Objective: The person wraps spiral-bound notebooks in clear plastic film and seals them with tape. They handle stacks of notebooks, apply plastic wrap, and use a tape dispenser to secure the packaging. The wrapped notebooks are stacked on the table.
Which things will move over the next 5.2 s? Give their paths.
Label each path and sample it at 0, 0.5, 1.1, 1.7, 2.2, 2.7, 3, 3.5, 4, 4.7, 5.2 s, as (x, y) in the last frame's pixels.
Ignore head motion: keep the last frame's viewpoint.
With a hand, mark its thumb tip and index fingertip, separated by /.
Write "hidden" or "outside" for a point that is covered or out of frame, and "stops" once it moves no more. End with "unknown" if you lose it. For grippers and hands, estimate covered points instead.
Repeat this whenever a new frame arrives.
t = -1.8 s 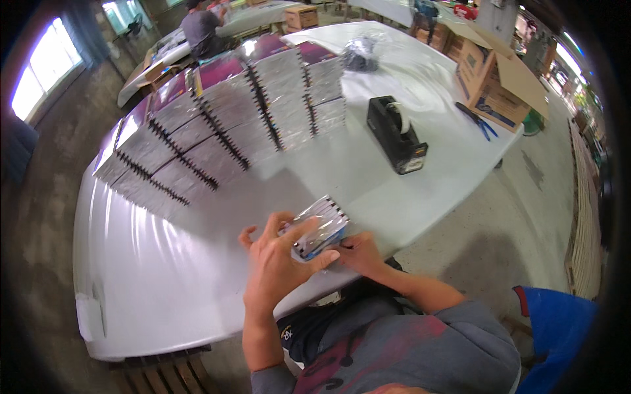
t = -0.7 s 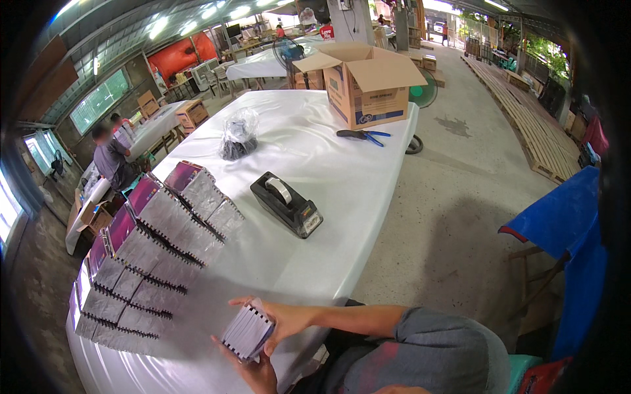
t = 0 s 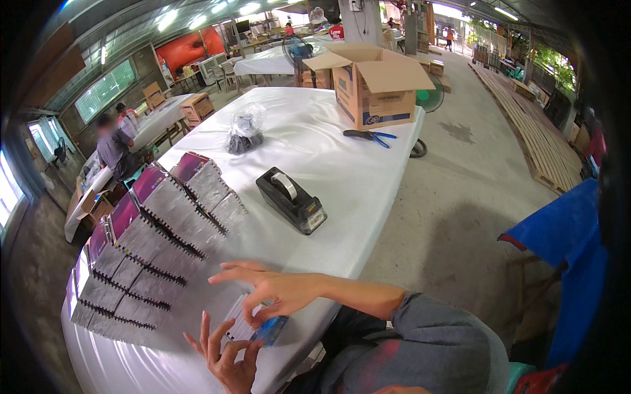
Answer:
left hand: (258, 343)/(234, 329) (256, 349)/(226, 340) (265, 353)/(234, 338) (270, 352)/(250, 326) (264, 352)/(255, 325) (269, 355)/(263, 322) (270, 360)/(265, 323) (270, 359)/(265, 322) (273, 362)/(272, 319) (272, 364)/(269, 319) (272, 340)/(264, 320)
right hand: (260, 327)/(250, 318) (269, 324)/(251, 314) (288, 325)/(263, 302) (298, 343)/(273, 343) (235, 307)/(230, 307) (300, 201)/(303, 186) (312, 198)/(320, 201) (316, 198)/(314, 201) (317, 235)/(308, 227) (275, 288)/(226, 264) (265, 319)/(255, 315)

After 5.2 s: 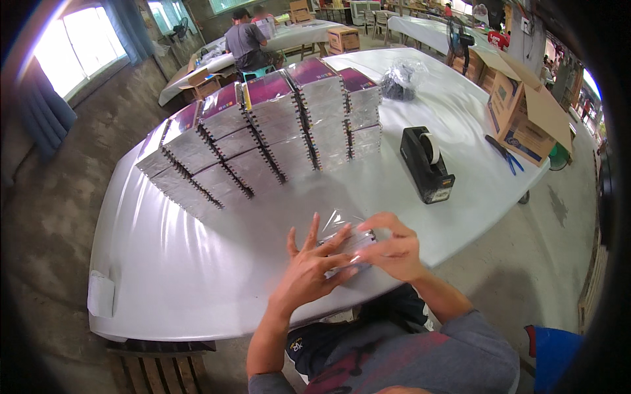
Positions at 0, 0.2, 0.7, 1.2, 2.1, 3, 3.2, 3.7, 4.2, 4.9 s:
left hand: (349, 279)/(357, 256) (356, 253)/(353, 241) (348, 243)/(318, 205) (348, 246)/(312, 206) (334, 206)/(330, 200) (348, 268)/(334, 222) (345, 270)/(347, 247) (348, 268)/(350, 249) stops
right hand: (365, 256)/(362, 248) (365, 251)/(376, 194) (347, 238)/(354, 185) (343, 220)/(335, 219) (346, 245)/(346, 236) (363, 251)/(356, 248) (387, 262)/(376, 254) (444, 164)/(441, 173) (462, 185)/(452, 183) (414, 230)/(405, 238)

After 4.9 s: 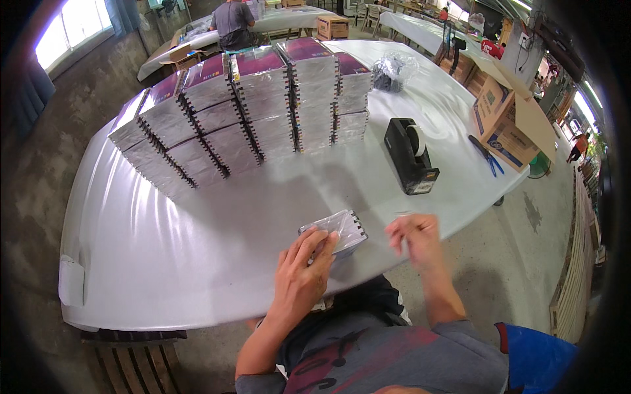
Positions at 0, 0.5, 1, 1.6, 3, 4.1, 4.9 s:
plastic-wrapped bundle of spiral notebooks: (335, 234) (334, 233) (337, 233) (329, 236) (337, 245) (327, 255) (377, 29)
left hand: (329, 259)/(334, 237) (330, 260)/(325, 236) (328, 266)/(335, 235) (337, 261)/(315, 205) (266, 306)/(244, 273) (310, 233)/(329, 245) (310, 177)/(264, 150)
right hand: (400, 218)/(389, 226) (341, 240)/(332, 254) (343, 248)/(336, 265) (332, 266)/(344, 268) (367, 232)/(370, 236) (349, 229)/(337, 228) (396, 35)/(383, 29)

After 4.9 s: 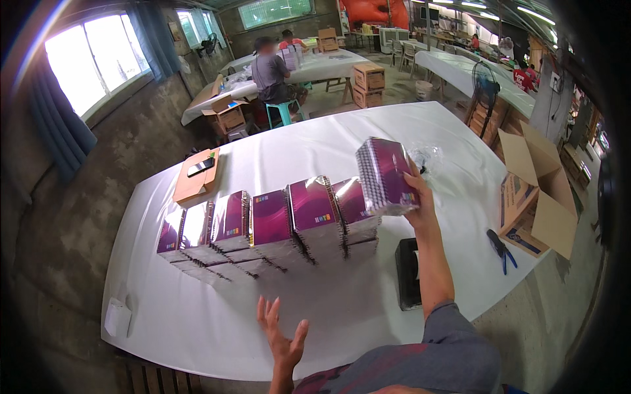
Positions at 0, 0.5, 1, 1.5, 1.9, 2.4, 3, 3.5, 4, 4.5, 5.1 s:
plastic-wrapped bundle of spiral notebooks: (386, 176) (362, 192) stops
black tape dispenser: (409, 274) (409, 274) (412, 272) (410, 297) (310, 333) (178, 328) (115, 325) (87, 309) (102, 302) stops
left hand: (306, 322)/(277, 299) (336, 320)/(323, 296) (404, 338)/(405, 316) (362, 359)/(363, 340) (254, 371)/(247, 357) (166, 338)/(172, 337) (120, 344)/(126, 336) (92, 314)/(101, 309) (94, 296)/(103, 293) (100, 289)/(109, 286) (158, 285)/(176, 283)
right hand: (408, 175)/(400, 153) (424, 214)/(425, 197) (394, 304)/(422, 292) (410, 323)/(430, 308) (334, 357)/(351, 338) (192, 350)/(193, 328) (126, 352)/(121, 333) (96, 340)/(94, 323) (130, 325)/(132, 311) (167, 349)/(173, 341) (253, 378)/(260, 367)

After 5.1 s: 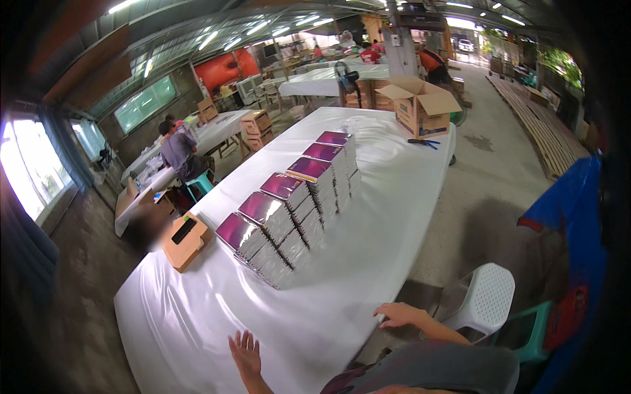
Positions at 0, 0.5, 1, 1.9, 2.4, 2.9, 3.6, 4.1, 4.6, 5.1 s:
plastic-wrapped bundle of spiral notebooks: (336, 144) (336, 144) (336, 144) (336, 144) (336, 144) (336, 144) (336, 144) (336, 144) (327, 162) (330, 170)
three stacks of wrapped purple notebooks: (326, 175) (326, 175) (326, 175) (326, 175) (326, 175) (326, 175) (326, 175) (326, 175) (313, 194) (313, 202)
left hand: (227, 340)/(239, 331) (236, 294)/(249, 296) (233, 306)/(235, 306) (393, 180)/(389, 177) (420, 152)/(407, 145) (430, 159)/(416, 153) (421, 201)/(410, 210) (336, 228)/(320, 241) (319, 239)/(313, 247) (324, 233)/(314, 242)
right hand: (381, 328)/(374, 317) (388, 290)/(386, 278) (389, 206)/(391, 204) (455, 148)/(453, 145) (428, 106)/(429, 92) (440, 98)/(445, 100) (459, 107)/(456, 106) (388, 158)/(386, 161) (346, 170)/(342, 177) (330, 185)/(326, 194)

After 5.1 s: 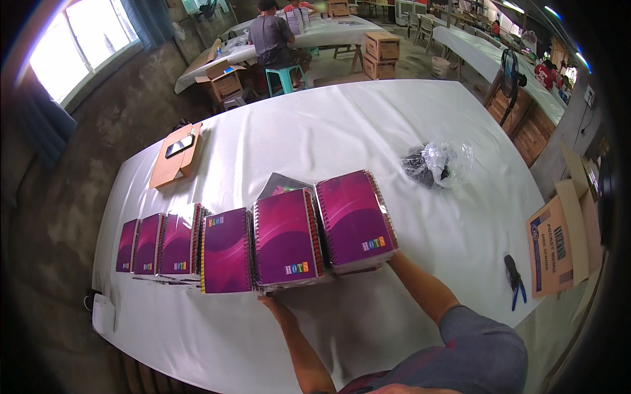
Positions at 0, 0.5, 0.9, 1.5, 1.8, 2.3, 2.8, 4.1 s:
plastic-wrapped bundle of spiral notebooks: (355, 221) (382, 197) (369, 204) (445, 212) (495, 195) (530, 157) (528, 146) (547, 155)
three stacks of wrapped purple notebooks: (293, 241) (325, 234) (312, 238) (390, 244) (455, 221) (503, 176) (501, 158) (521, 165)
left hand: (256, 296)/(261, 279) (261, 303)/(267, 289) (262, 258)/(273, 250) (326, 258)/(336, 249) (395, 244)/(401, 237) (444, 196)/(447, 192) (445, 167)/(450, 169) (382, 363)/(398, 351)
right hand: (367, 215)/(356, 217) (388, 195)/(378, 197) (380, 215)/(370, 217) (431, 221)/(419, 222) (472, 208)/(461, 209) (510, 189)/(501, 188) (513, 178)/(504, 176) (392, 337)/(388, 338)

